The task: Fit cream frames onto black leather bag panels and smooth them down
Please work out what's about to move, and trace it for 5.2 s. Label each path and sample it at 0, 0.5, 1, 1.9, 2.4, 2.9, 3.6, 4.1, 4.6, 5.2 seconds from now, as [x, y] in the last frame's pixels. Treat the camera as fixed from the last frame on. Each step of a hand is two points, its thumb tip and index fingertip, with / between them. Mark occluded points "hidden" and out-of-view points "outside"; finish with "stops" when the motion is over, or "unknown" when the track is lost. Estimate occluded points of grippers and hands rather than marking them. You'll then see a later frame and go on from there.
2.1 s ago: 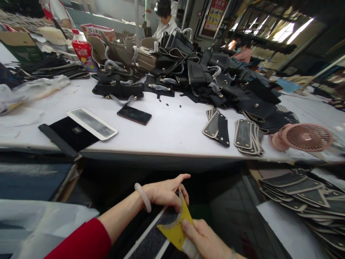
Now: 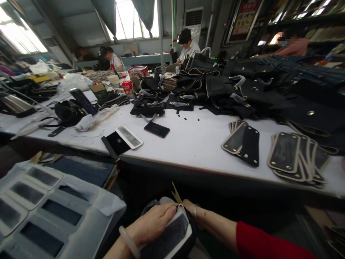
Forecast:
yellow forked scraper tool: [178, 197] [197, 211] [189, 199] [190, 204] [190, 209] [191, 220] [189, 199] [181, 197] [176, 215] [119, 246]
black leather handbag: [170, 234] [168, 239] [170, 231] [170, 231] [169, 233] [164, 246] [154, 253] [155, 248] outside outside
left hand: [177, 209]/[184, 217] [177, 211]/[177, 225] [175, 207]/[170, 188] [175, 207]/[180, 197] [176, 207]/[181, 200] [177, 214]/[183, 213] [175, 212]/[167, 220] [174, 208]/[174, 221] outside/[112, 250] outside
right hand: [172, 202]/[176, 207] [196, 214]/[207, 217] [175, 188]/[186, 189] [172, 192]/[184, 192] [175, 194]/[186, 197] [176, 202]/[187, 206] [185, 194]/[180, 203] [173, 204]/[175, 207] [166, 208]/[179, 207] [105, 249]/[119, 236]

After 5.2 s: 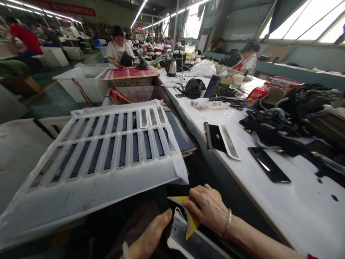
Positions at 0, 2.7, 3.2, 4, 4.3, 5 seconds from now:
yellow forked scraper tool: [193, 212] [178, 201] [180, 204] [184, 206] [185, 209] [188, 218]
black leather handbag: [197, 243] hidden hidden [196, 236] [196, 239] [198, 244]
right hand: [185, 200]/[194, 205] [161, 203]/[174, 197] [161, 203]/[174, 199] [162, 198]/[175, 199] [163, 196]/[176, 199] [168, 198]/[180, 207]

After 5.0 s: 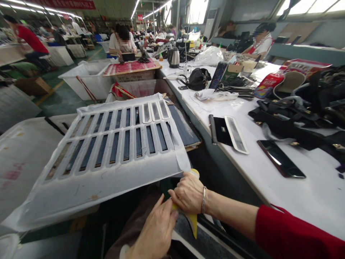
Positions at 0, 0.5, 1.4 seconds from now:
yellow forked scraper tool: [190, 212] [192, 223] [198, 199]
black leather handbag: [199, 237] [203, 246] [202, 236]
left hand: [178, 211]/[182, 204] [170, 200]/[178, 205] [177, 208]/[186, 205]
right hand: [170, 192]/[182, 200] [175, 194]/[187, 208] [192, 174]/[183, 195]

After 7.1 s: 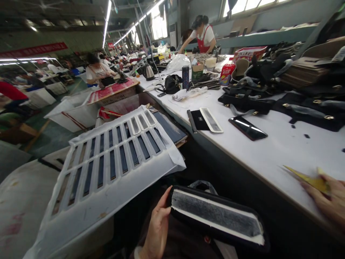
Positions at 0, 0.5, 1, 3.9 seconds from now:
yellow forked scraper tool: hidden hidden [316, 179] outside
black leather handbag: [217, 218] [216, 217] [218, 216] [220, 208]
left hand: [169, 206]/[171, 187] [174, 206]/[172, 189] [169, 199]/[173, 186] unknown

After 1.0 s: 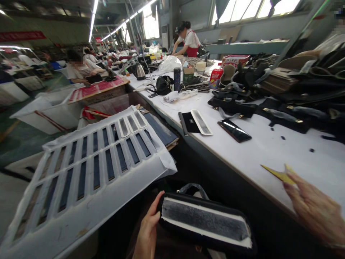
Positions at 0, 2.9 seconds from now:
yellow forked scraper tool: [287, 177] [312, 190]
black leather handbag: [206, 222] [208, 212]

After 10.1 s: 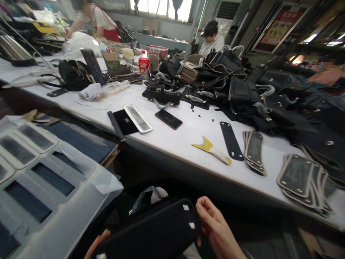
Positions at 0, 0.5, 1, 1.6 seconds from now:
black leather handbag: [148, 230] [154, 247] [147, 253] [146, 254]
black studded base panel with cream-edged underside: [148, 234] [155, 243] [147, 250] [148, 253]
right hand: [198, 203]/[198, 214] [191, 215]/[194, 211] [180, 228]/[183, 202] outside/[150, 223]

